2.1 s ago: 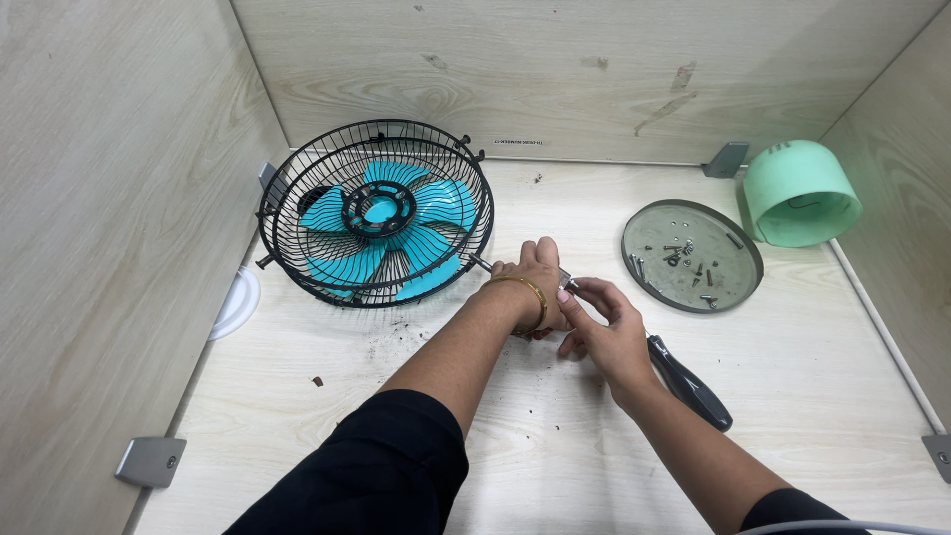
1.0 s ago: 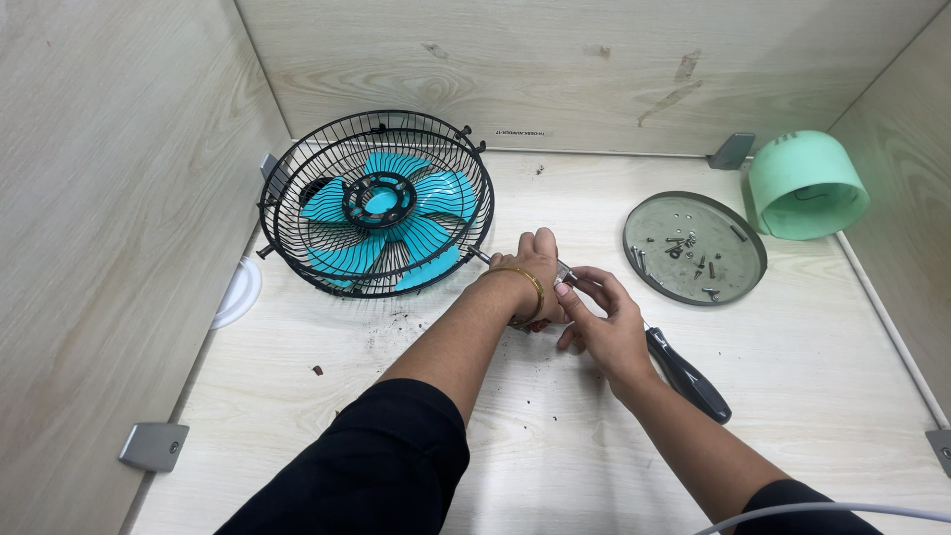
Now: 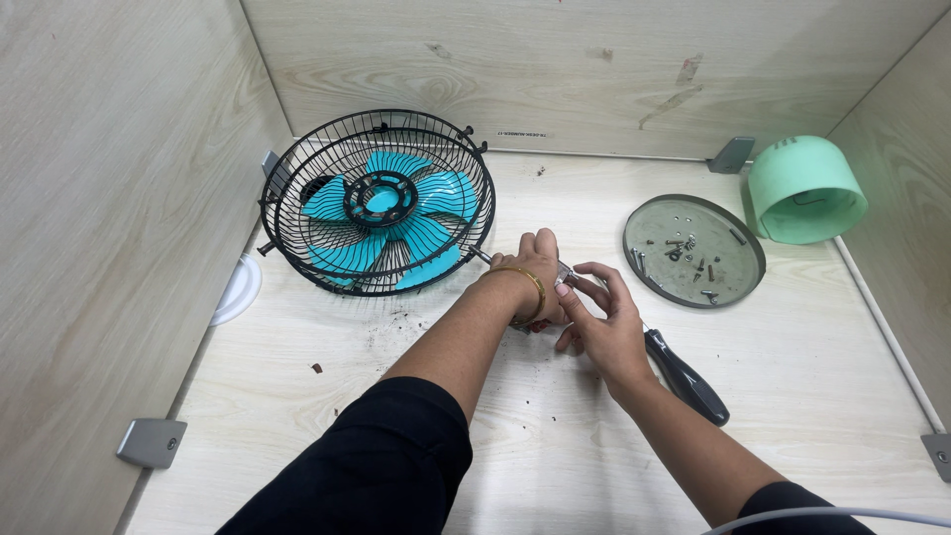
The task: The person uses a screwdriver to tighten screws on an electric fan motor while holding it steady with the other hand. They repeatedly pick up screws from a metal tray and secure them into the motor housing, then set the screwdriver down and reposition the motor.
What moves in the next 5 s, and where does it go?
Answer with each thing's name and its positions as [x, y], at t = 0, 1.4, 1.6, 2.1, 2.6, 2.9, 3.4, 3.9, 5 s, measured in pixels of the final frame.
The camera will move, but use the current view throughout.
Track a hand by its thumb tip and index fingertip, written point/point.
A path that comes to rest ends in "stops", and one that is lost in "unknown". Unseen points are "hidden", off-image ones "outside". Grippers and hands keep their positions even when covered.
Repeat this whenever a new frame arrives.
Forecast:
left hand: [561, 329]/[547, 260] [562, 328]/[549, 258] [561, 327]/[548, 260] [567, 328]/[549, 263] [564, 327]/[549, 263] [563, 326]/[548, 263] [566, 325]/[548, 267] [558, 316]/[547, 264] [513, 296]/[512, 300]
right hand: [558, 290]/[579, 275] [556, 288]/[578, 276] [554, 288]/[571, 277] [555, 293]/[574, 281] [556, 294]/[575, 280] [561, 294]/[580, 278] [559, 295]/[576, 277] [563, 293]/[575, 275] [554, 316]/[544, 256]

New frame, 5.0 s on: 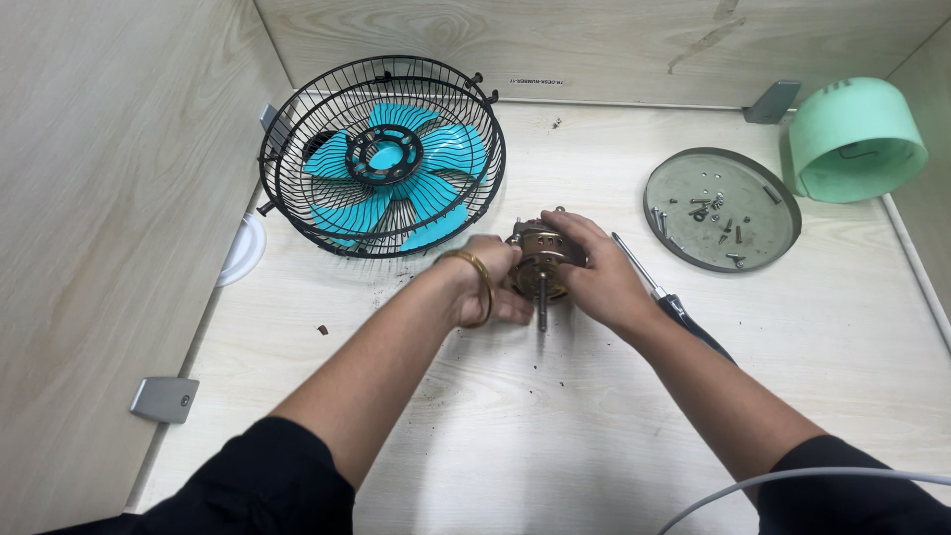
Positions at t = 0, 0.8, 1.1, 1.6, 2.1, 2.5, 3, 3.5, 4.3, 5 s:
metal fan motor: [544, 259] [551, 259] [540, 249] [530, 244] stops
black-handled screwdriver: [673, 308] [672, 301] [667, 268] [644, 287] [629, 280] [630, 280] [613, 299] [625, 294] [639, 278] [628, 279]
left hand: [514, 250]/[514, 256] [557, 294]/[516, 231] [561, 271]/[520, 217] [553, 246]/[531, 197] [556, 250]/[533, 207] [558, 250]/[544, 197] [554, 251]/[539, 206] [552, 253]/[539, 211] [556, 252]/[542, 201] [556, 252]/[542, 196]
right hand: [555, 272]/[547, 209] [650, 304]/[671, 291] [646, 270]/[652, 262] [621, 301]/[618, 279] [605, 289]/[607, 285] [605, 283]/[604, 274] [591, 299]/[593, 288] [596, 292]/[599, 279] [605, 261]/[597, 279] [590, 289]/[609, 296]

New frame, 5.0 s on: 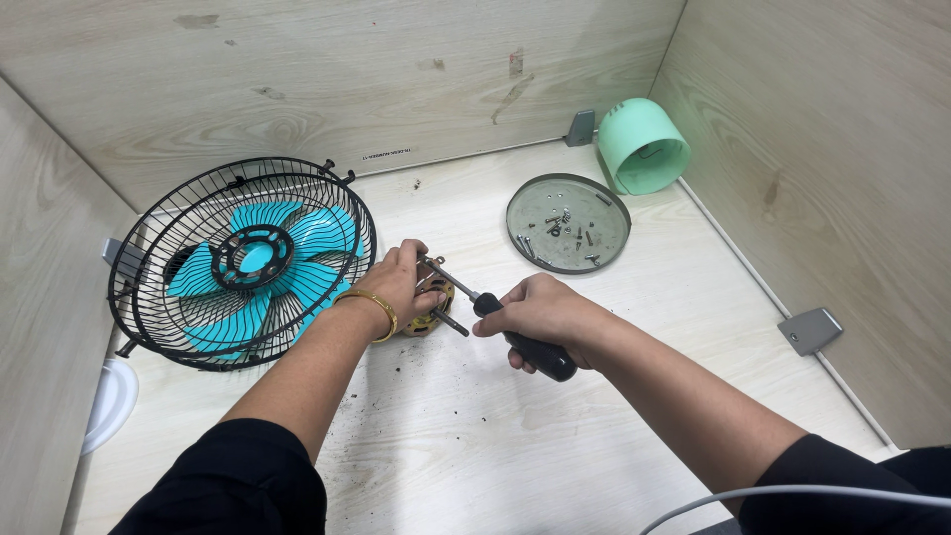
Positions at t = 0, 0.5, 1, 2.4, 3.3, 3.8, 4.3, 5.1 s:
right hand: [479, 326]/[499, 327] [482, 303]/[487, 325] [489, 320]/[499, 334] [494, 293]/[484, 321] [462, 299]/[468, 331] [486, 310]/[503, 312] [463, 296]/[476, 323] [473, 305]/[493, 339]

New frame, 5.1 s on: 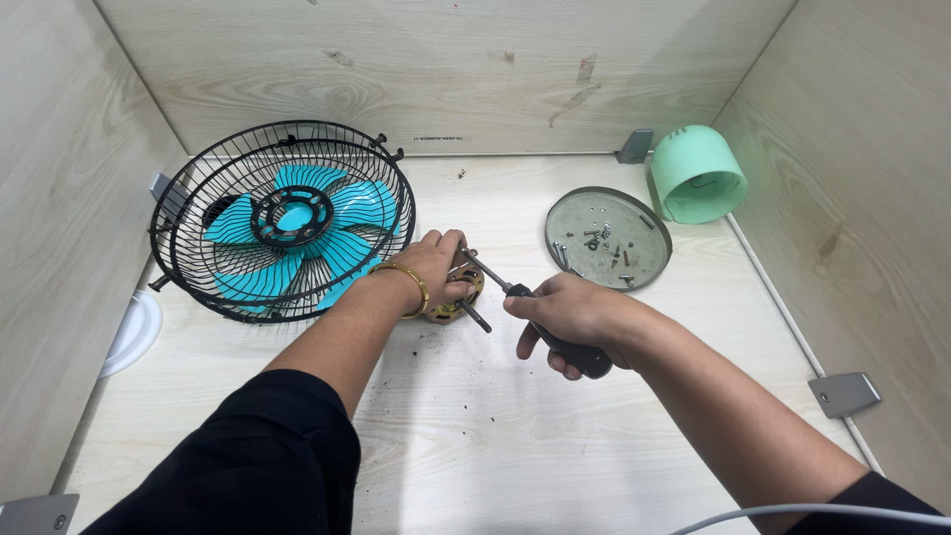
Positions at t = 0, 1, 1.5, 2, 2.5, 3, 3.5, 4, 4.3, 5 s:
metal fan motor: [455, 285] [446, 290] [448, 289] [449, 287] [450, 288] [452, 287] [453, 287] [451, 288] [447, 286] [490, 283]
black-handled screwdriver: [522, 297] [531, 312] [512, 319] [510, 319] [511, 322] [515, 315] [514, 309] [524, 306] [561, 307] [567, 333]
left hand: [474, 296]/[459, 256] [469, 304]/[463, 259] [472, 304]/[460, 256] [469, 300]/[456, 249] [470, 303]/[459, 256] [470, 301]/[458, 260] [470, 304]/[460, 261] [470, 303]/[456, 259] [470, 300]/[454, 227] [511, 293]/[447, 240]
right hand: [511, 303]/[524, 341] [530, 321]/[547, 325] [508, 317]/[520, 339] [519, 325]/[516, 336] [501, 321]/[511, 355] [506, 315]/[505, 339] [506, 299]/[502, 327] [523, 289]/[508, 319] [557, 315]/[552, 319] [558, 354]/[581, 312]

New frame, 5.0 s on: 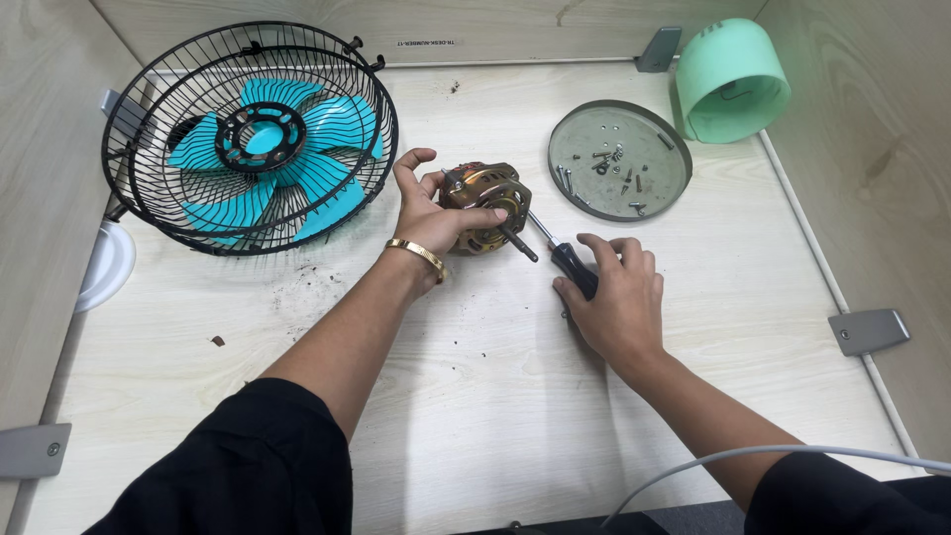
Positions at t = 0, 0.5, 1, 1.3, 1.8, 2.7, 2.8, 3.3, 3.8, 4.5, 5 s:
metal fan motor: [484, 207] [478, 209] [456, 213] [456, 213] [456, 213] [456, 213] [456, 213] [456, 213] [482, 201] [473, 207] [472, 207]
long metal screw: hidden hidden hidden hidden hidden hidden hidden [595, 178] [518, 181] [503, 181] [495, 174]
left hand: [504, 218]/[434, 157] [489, 226]/[455, 135] [554, 170]/[556, 164] [596, 165]/[598, 155] [666, 139]/[672, 123] [652, 146]/[661, 139] [650, 148]/[660, 140] [595, 182]/[572, 138] [499, 231]/[479, 167] [500, 234]/[489, 172] [496, 234]/[491, 172]
right hand: [555, 285]/[583, 240] [579, 259]/[592, 231] [629, 197]/[631, 186] [678, 171]/[676, 153] [690, 166]/[710, 138] [682, 163]/[694, 147] [682, 166]/[692, 153] [606, 176]/[597, 167] [523, 195]/[524, 187] [504, 201]/[506, 190] [493, 186]/[501, 175]

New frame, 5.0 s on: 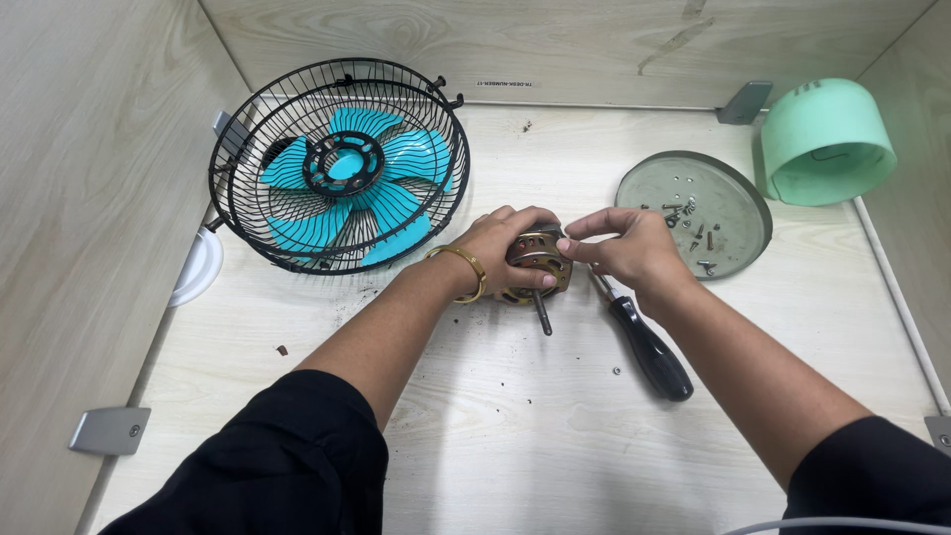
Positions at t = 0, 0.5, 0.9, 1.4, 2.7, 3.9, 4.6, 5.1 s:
metal fan motor: [535, 262] [529, 258] [525, 254] [527, 248] [518, 205] stops
long metal screw: [563, 235] [561, 240] [556, 254] hidden hidden hidden hidden hidden
small metal nut: hidden hidden hidden hidden [696, 201] [557, 223] stops
left hand: [559, 295]/[559, 230] [519, 292]/[558, 238] [541, 299]/[545, 241] [546, 286]/[521, 259] [545, 237]/[521, 233] [550, 235]/[520, 233] [548, 234]/[520, 231] [544, 229]/[515, 222]
right hand: [560, 247]/[569, 235] [550, 251]/[559, 221] [542, 264]/[560, 248] [538, 272]/[570, 230] [701, 206]/[704, 195] [559, 217]/[560, 233] stops

